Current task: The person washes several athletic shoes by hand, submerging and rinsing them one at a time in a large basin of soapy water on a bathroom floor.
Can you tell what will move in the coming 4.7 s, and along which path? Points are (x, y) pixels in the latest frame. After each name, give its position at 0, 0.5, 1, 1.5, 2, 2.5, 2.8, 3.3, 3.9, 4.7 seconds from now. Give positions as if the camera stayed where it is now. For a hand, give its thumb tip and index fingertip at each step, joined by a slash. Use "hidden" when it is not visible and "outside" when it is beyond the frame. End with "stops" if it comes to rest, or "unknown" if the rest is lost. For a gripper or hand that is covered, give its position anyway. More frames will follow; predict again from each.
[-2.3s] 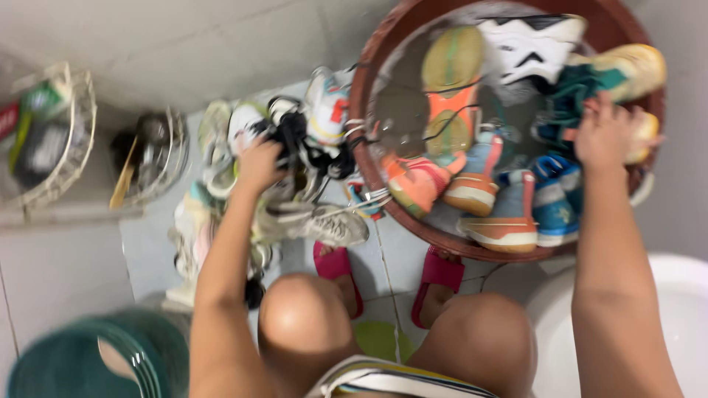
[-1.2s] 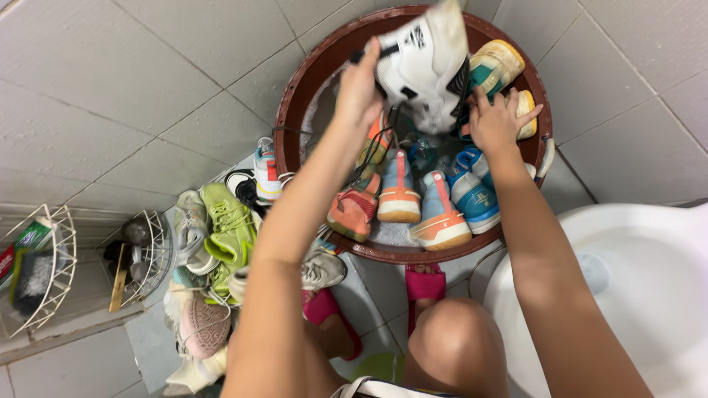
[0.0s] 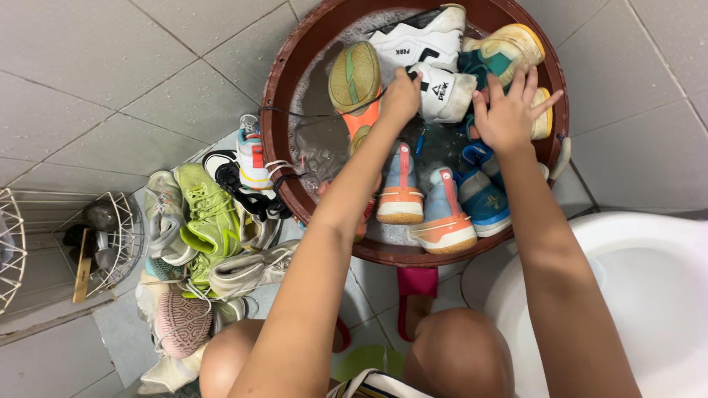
white and black Peak sneaker: (442, 94) (431, 100) (436, 95) (424, 93) (413, 88) (419, 84) (421, 84) (419, 84) (430, 90) hidden
white and black Peak sneaker: (418, 42) (411, 40) (411, 36) (451, 34) (455, 28) (422, 38) stops
coral orange sneaker: (356, 94) (356, 94) (356, 94) (356, 94) (356, 94) (344, 94) (347, 95) (333, 113) (294, 178) (291, 197)
left hand: (420, 74)/(403, 74) (427, 49)/(435, 15) (423, 38)/(418, 18) (420, 47)/(428, 27) (415, 49)/(420, 41) (378, 154)/(397, 151) (364, 145)/(391, 132) (329, 158)/(301, 103) (312, 209)/(283, 167) (339, 206)/(306, 164)
right hand: (476, 95)/(489, 78) (452, 130)/(438, 87) (451, 124)/(438, 84) (446, 120)/(440, 53) (454, 107)/(422, 47) (460, 103)/(447, 47) (459, 104)/(445, 49) (456, 104)/(444, 49) (466, 107)/(456, 48) (321, 182)/(326, 173)

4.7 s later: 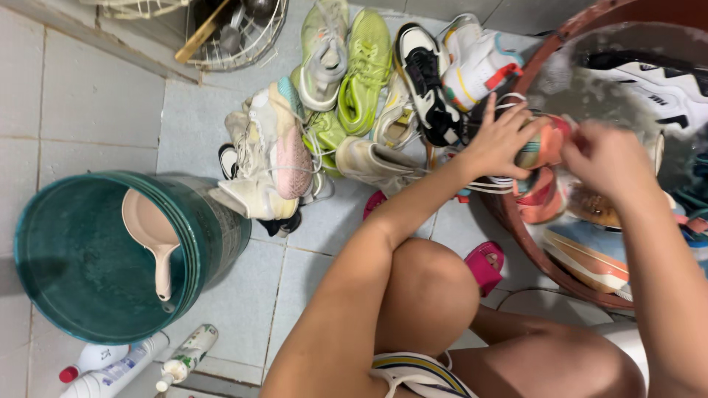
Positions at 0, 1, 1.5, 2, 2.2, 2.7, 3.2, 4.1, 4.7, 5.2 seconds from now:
coral orange sneaker: (542, 142) (555, 148) (544, 139) (539, 144) (541, 145) (552, 150) (562, 149) (564, 159) (570, 149) (559, 141)
neon yellow sneaker: (364, 72) (368, 85) (564, 21) (635, 65) (595, 74) (578, 90) (587, 80) stops
neon yellow sneaker: (325, 138) (325, 138) (325, 138) (325, 138) (325, 138) (325, 138) (325, 138) (327, 129) (309, 142) outside
left hand: (525, 176)/(544, 119) (528, 176)/(544, 127) (519, 171)/(533, 118) (513, 172)/(528, 120) (514, 172)/(529, 119) (519, 179)/(553, 114) (548, 162)/(564, 115) (534, 190)/(563, 140) (540, 191)/(562, 139) (527, 161)/(540, 116)
right hand: (564, 148)/(570, 143) (354, 102)/(360, 95) outside outside/(703, 55) (651, 68)/(632, 73) (605, 86)/(588, 88) (408, 150)/(404, 143) (338, 172)/(336, 169) (307, 139)/(302, 138) outside

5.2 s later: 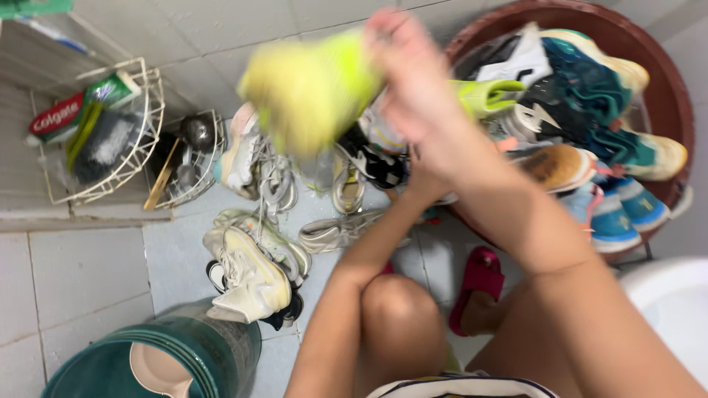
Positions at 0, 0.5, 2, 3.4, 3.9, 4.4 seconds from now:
white and black Peak sneaker: (531, 119) (531, 119) (531, 119) (541, 128) (548, 119) (563, 103)
white and black Peak sneaker: (511, 57) (511, 57) (523, 20) (557, 35) stops
coral orange sneaker: (475, 150) (477, 147) (480, 134) stops
neon yellow sneaker: (310, 88) outside (501, 49) (522, 40) stops
teal and cream sneaker: (592, 75) (592, 75) (592, 75) (605, 69) (625, 75) (632, 91)
left hand: (461, 175)/(452, 137) (455, 143)/(445, 119) (458, 80)/(469, 27) (492, 139)/(528, 110) (545, 120)/(555, 85) (557, 112)/(562, 54)
right hand: (369, 47)/(372, 31) outside (505, 44)/(509, 36) (655, 94)/(672, 58) (626, 94)/(625, 67) (617, 112)/(622, 86)

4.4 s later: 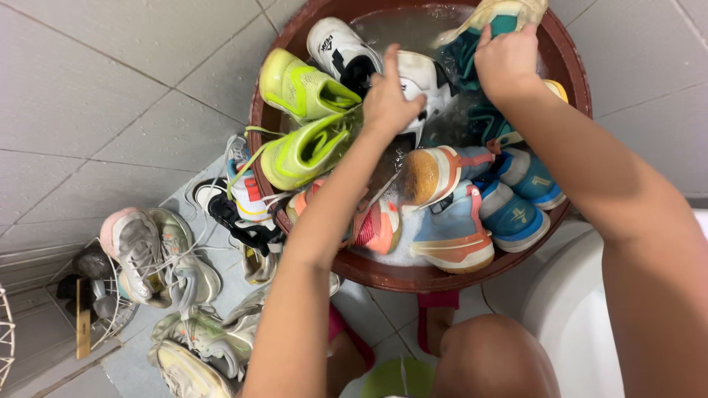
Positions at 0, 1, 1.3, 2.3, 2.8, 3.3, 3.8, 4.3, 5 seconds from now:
white and black Peak sneaker: (420, 88) (417, 34) (420, 39) (414, 52) stops
coral orange sneaker: (374, 226) (374, 226) (374, 226) (387, 210) (385, 207) (367, 195) (344, 267) stops
teal and cream sneaker: (492, 31) (484, 24) (481, 37) (479, 67) stops
light blue and orange sneaker: (442, 172) (442, 172) (442, 172) (432, 190) (433, 192) (412, 228) (408, 230) (414, 256) (405, 278)
cream high-top sneaker: (190, 374) (190, 374) (190, 374) (190, 374) (190, 374) (190, 374) (190, 374) (190, 374) (204, 394)
left hand: (424, 96)/(390, 36) (452, 21)/(437, 12) (415, 47)/(411, 28) (376, 218)/(370, 209) (370, 194)/(364, 200) (338, 175)/(332, 180) (287, 209)/(281, 197) (283, 283)/(273, 276) outside
right hand: (496, 53)/(487, 21) (475, 56)/(488, 30) (477, 74)/(493, 43) (428, 215)/(416, 172) (440, 215)/(417, 174) (409, 253)/(393, 232) (407, 195)/(413, 185) (425, 212)/(435, 205) (431, 214)/(428, 181)

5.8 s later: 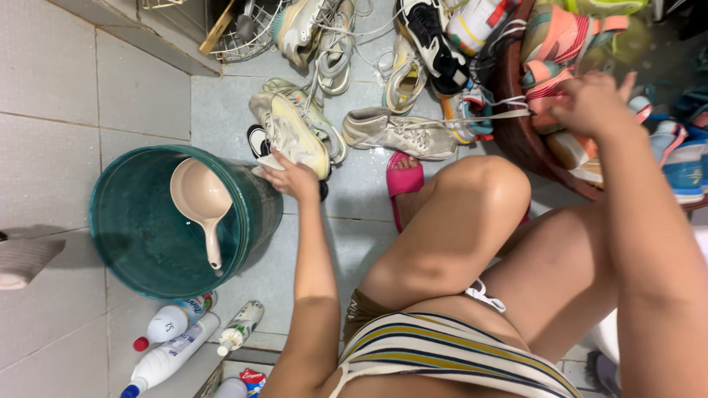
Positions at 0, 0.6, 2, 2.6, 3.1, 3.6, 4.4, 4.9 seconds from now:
cream high-top sneaker: (398, 134) (403, 142) (662, 18) outside (703, 70) (689, 71) (699, 61) outside
cream high-top sneaker: (290, 138) (294, 141) (294, 141) (294, 141) (285, 127) (279, 144) (297, 98) (681, 55)
left hand: (301, 162)/(273, 148) (373, 140)/(368, 125) outside (500, 47)/(499, 45) (296, 154)/(271, 148) (292, 158)/(266, 169) (266, 61)/(258, 66) outside
right hand: (552, 112)/(564, 95) (564, 135)/(567, 114) (683, 127)/outside outside unknown

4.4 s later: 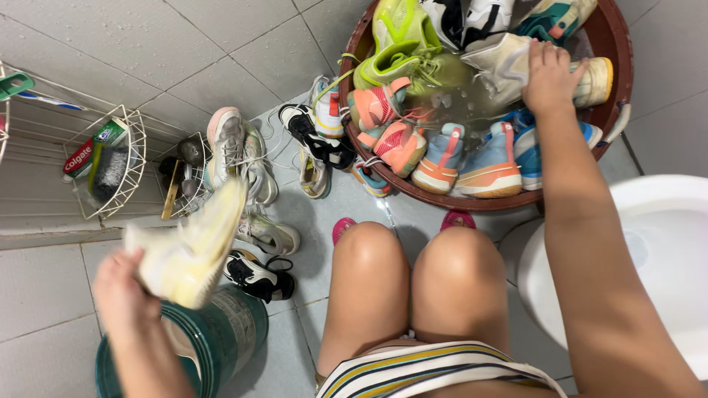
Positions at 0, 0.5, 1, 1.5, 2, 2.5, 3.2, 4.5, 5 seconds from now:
coral orange sneaker: (396, 146) (396, 146) (396, 146) (396, 146) (396, 146) (416, 159) (421, 145) stops
cream high-top sneaker: (503, 69) (533, 53) (533, 53) (509, 64) (497, 64) (534, 57) stops
cream high-top sneaker: (190, 252) (444, 96) (494, 91) (492, 118) (486, 96) (484, 105) (480, 119) hidden (507, 84)
pale green and grey sneaker: (263, 232) (263, 232) (263, 232) (263, 232) (263, 232) (263, 232) (253, 243) (503, 20) (455, 73)
left hand: (138, 251)/(131, 258) (396, 46)/(402, 53) (482, 53)/(455, 39) (486, 98)/(471, 82) (505, 125)/(497, 81) (404, 147)/(399, 135) (297, 255)/(283, 250) outside (466, 30)/(451, 16)
right hand: (525, 90)/(538, 40) (513, 124)/(537, 46) (492, 125)/(530, 71) (522, 95)/(546, 49) (525, 76)/(529, 57) (461, 108)/(458, 87) (429, 152)/(422, 131) (514, 84)/(515, 41) (508, 113)/(525, 63)

